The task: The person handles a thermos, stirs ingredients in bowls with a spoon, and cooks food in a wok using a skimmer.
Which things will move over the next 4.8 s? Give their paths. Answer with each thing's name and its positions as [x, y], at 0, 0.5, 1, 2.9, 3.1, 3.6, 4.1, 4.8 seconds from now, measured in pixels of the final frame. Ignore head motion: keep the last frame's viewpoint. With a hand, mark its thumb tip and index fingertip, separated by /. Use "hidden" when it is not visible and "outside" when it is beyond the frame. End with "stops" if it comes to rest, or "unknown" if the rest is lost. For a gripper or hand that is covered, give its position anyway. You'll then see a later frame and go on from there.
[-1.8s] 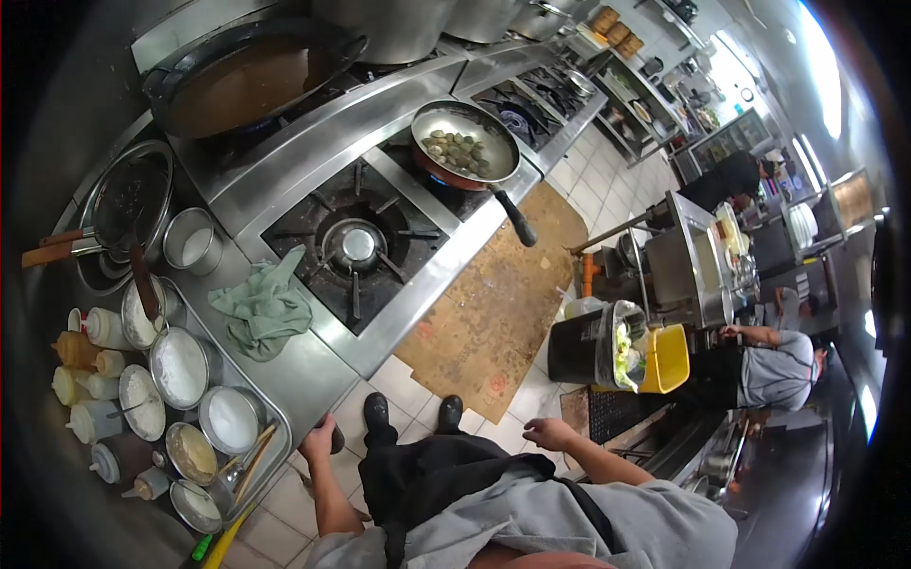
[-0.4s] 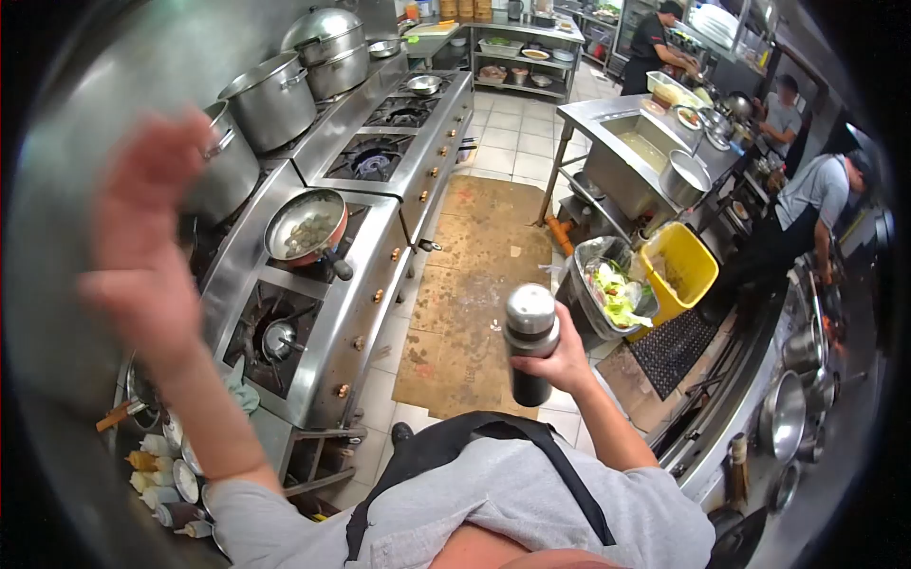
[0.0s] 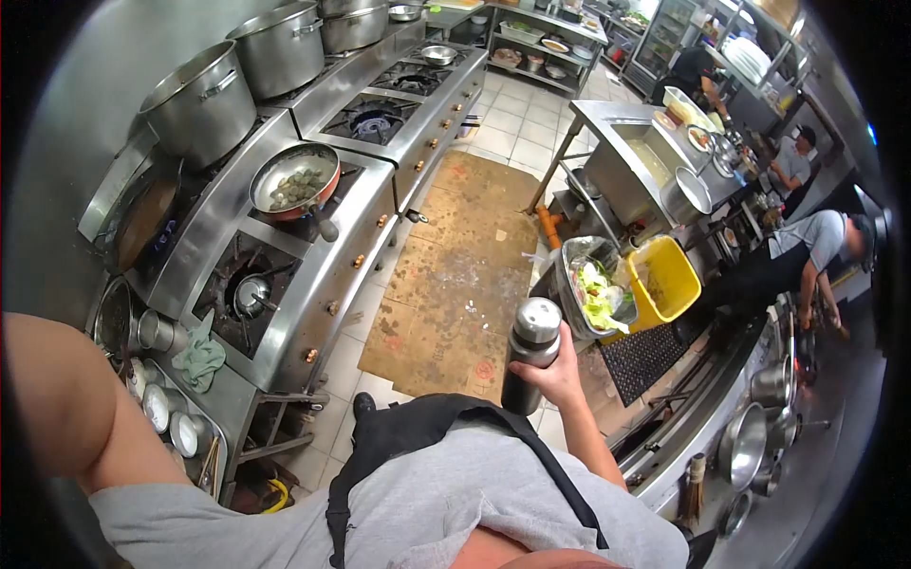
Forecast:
steel thermos bottle: [528, 367] [514, 371] [508, 375] hidden [500, 360] [485, 362] [472, 350] [477, 354]
steel thermos cap: [537, 320] [518, 328] [510, 333] hidden [486, 329] [463, 354] [466, 332] [464, 333]
right hand: [516, 363]/[547, 313] [501, 368]/[531, 318] [493, 371]/[523, 321] unknown

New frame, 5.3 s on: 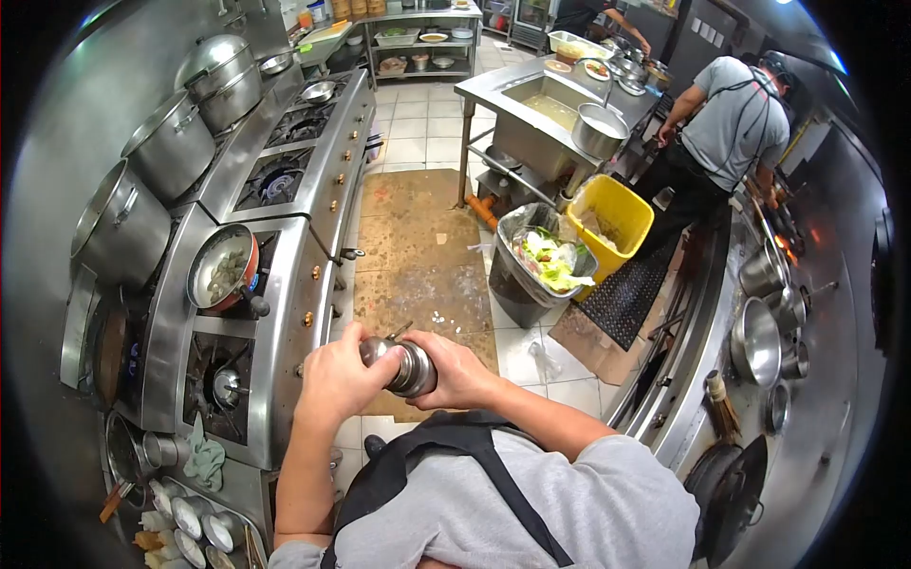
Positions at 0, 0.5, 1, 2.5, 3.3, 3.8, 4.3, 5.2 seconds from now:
steel thermos bottle: [413, 371] [433, 342] [436, 345] [549, 295] [629, 248] [631, 265] [568, 315] [407, 388]
steel thermos cap: [377, 357] [268, 561] [245, 564] hidden hidden hidden hidden [373, 379]
left hand: [397, 352]/[364, 336] outside/[338, 540] outside [354, 483]/[347, 496] [353, 479]/[343, 490] [354, 478]/[344, 489] [356, 481]/[345, 490] [386, 383]/[362, 355]
right hand: [417, 395]/[409, 336] [427, 369]/[432, 300] [426, 367]/[434, 300] [547, 356]/[693, 316] [545, 327]/[796, 277] [657, 353]/[799, 313] [534, 322]/[680, 262] [419, 405]/[401, 355]

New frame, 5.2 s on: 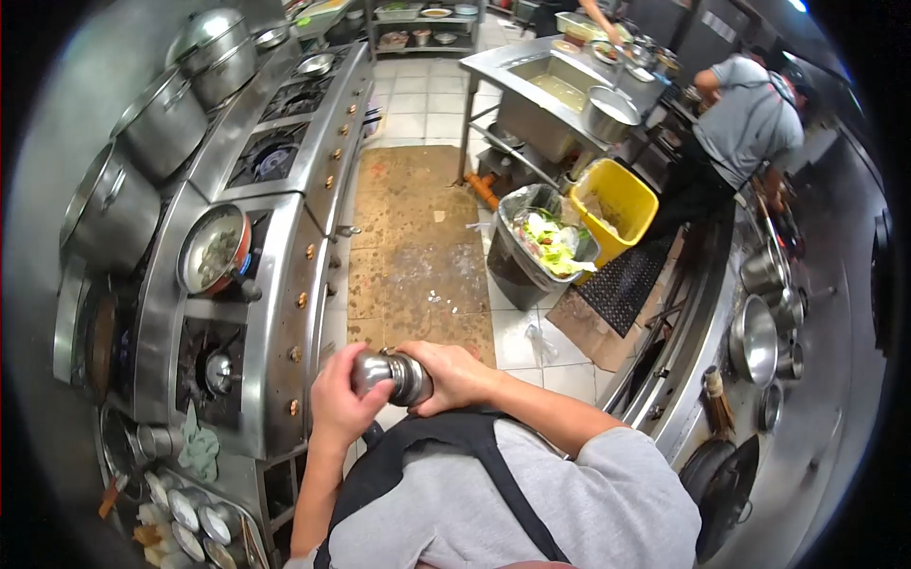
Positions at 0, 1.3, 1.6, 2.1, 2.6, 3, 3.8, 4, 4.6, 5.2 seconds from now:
steel thermos bottle: [408, 383] [412, 391] [415, 398] [411, 398] [418, 399] [435, 413] [349, 356] [313, 390] [308, 501] [311, 503]
steel thermos cap: [373, 374] [379, 378] [379, 384] [383, 387] [370, 374] [376, 431] [332, 299] [293, 348] [291, 489] [286, 490]
left hand: [387, 379]/[361, 349] [393, 386]/[380, 357] [390, 393]/[363, 358] [391, 392]/[357, 348] [382, 376]/[362, 339] [407, 456]/[382, 415] [346, 403]/[279, 355] [339, 406]/[281, 367] [318, 495]/[294, 503] [293, 487]/[283, 498]
right hand: [421, 401]/[402, 348] [399, 404]/[379, 347] [398, 408]/[376, 347] [401, 407]/[379, 347] [397, 395]/[381, 332] [442, 390]/[409, 322] [342, 364]/[335, 292] [310, 402]/[298, 332] [416, 393]/[403, 377] [427, 360]/[428, 348]

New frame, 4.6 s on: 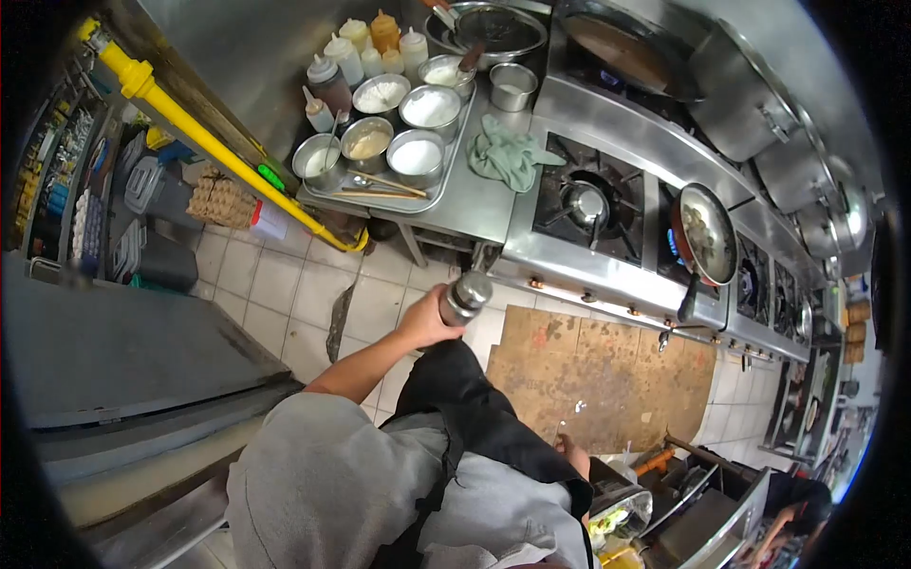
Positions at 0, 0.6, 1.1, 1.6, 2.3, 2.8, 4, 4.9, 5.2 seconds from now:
steel thermos bottle: [453, 307] [429, 281] hidden hidden hidden hidden hidden hidden hidden
steel thermos cap: [471, 290] [447, 251] hidden hidden hidden hidden hidden hidden hidden
left hand: [463, 326]/[449, 284] [452, 265]/[434, 240] [475, 238]/[469, 222] [475, 232]/[463, 221] [480, 237]/[471, 225] [405, 290]/[401, 278] [161, 98]/[138, 98] [140, 120]/[148, 105] [138, 121]/[148, 105]
right hand: [549, 447]/[563, 433] [569, 452]/[575, 450] [558, 463]/[566, 463] [557, 460]/[564, 459] [562, 421]/[570, 418] [556, 395]/[565, 388] [331, 109]/[342, 111] [305, 153]/[303, 149] [311, 151]/[309, 141]

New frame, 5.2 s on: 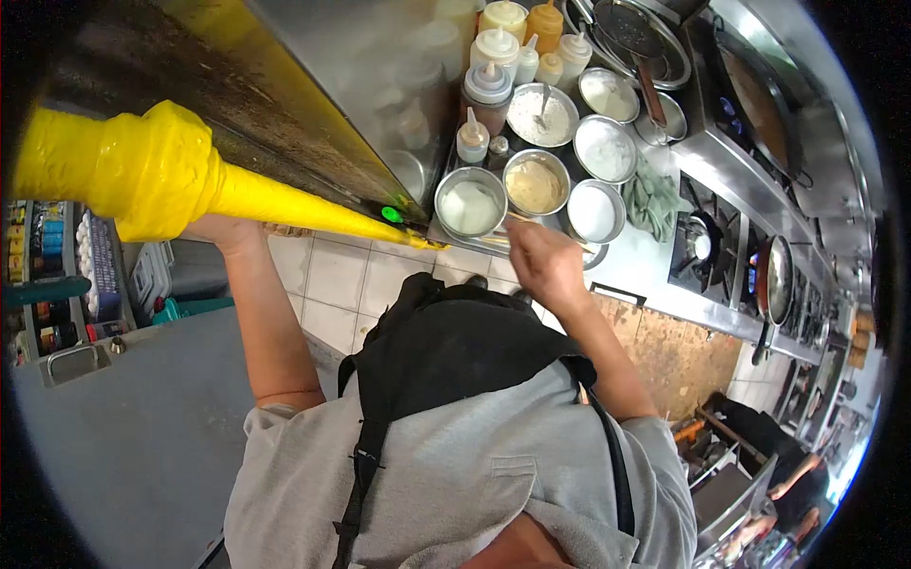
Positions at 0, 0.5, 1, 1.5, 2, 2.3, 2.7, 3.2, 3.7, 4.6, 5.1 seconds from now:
long metal spoon: [512, 216] [569, 194] [557, 186] [551, 182] [546, 186] [577, 203] [639, 287] [644, 350] [644, 392] [572, 198] [566, 195]
left hand: [161, 191]/[169, 147] [180, 160]/[167, 150] [176, 172]/[164, 153] [170, 181]/[161, 155] [164, 186]/[165, 152] [157, 184]/[158, 142] [182, 140]/[144, 136] [189, 123]/[139, 152] [179, 133]/[139, 138] [173, 189]/[172, 144] [199, 180]/[186, 156]
right hand: [521, 236]/[517, 222] [593, 201]/[588, 195] [578, 189]/[574, 188] [575, 187]/[568, 185] [579, 192]/[571, 188] [616, 219]/[605, 211] [681, 333]/[675, 320] [652, 524]/[654, 517] [658, 425]/[655, 419] [592, 200]/[588, 197] [595, 202]/[586, 198]

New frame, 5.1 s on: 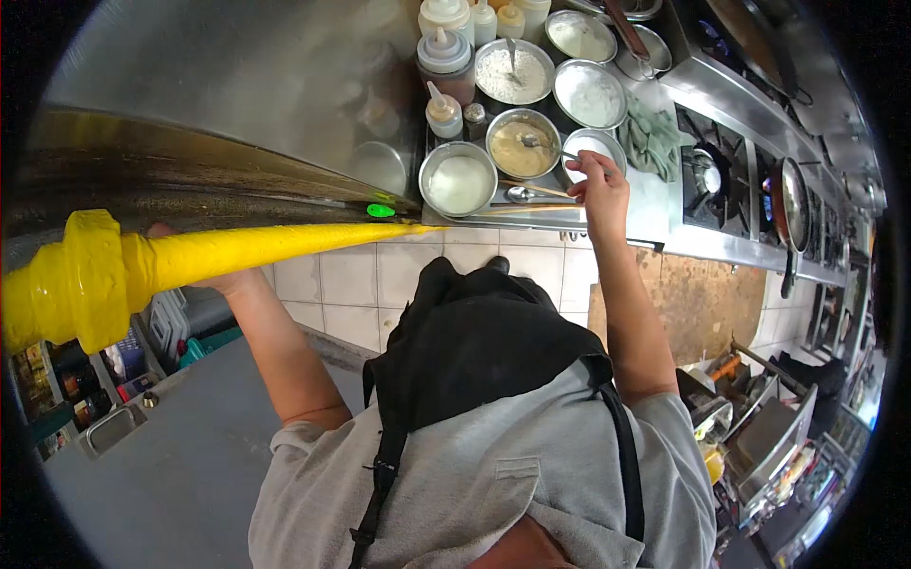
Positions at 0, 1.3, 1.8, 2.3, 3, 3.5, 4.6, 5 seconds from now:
long metal spoon: [558, 151] [561, 155] [553, 149] [557, 152] [709, 325] hidden [734, 353] [675, 233]
left hand: [169, 236]/[151, 216] [158, 236]/[153, 207] [158, 236]/[155, 208] [152, 253]/[143, 214] [292, 229]/[273, 224] [542, 303]/[534, 292] [598, 337]/[589, 317] [387, 334]/[322, 337]
right hand: [589, 154]/[579, 151] [580, 160]/[576, 158] [574, 154]/[569, 152] [591, 163]/[581, 158] [720, 352]/[713, 340] [730, 496]/[731, 491] [749, 370]/[744, 360] [716, 249]/[702, 233]

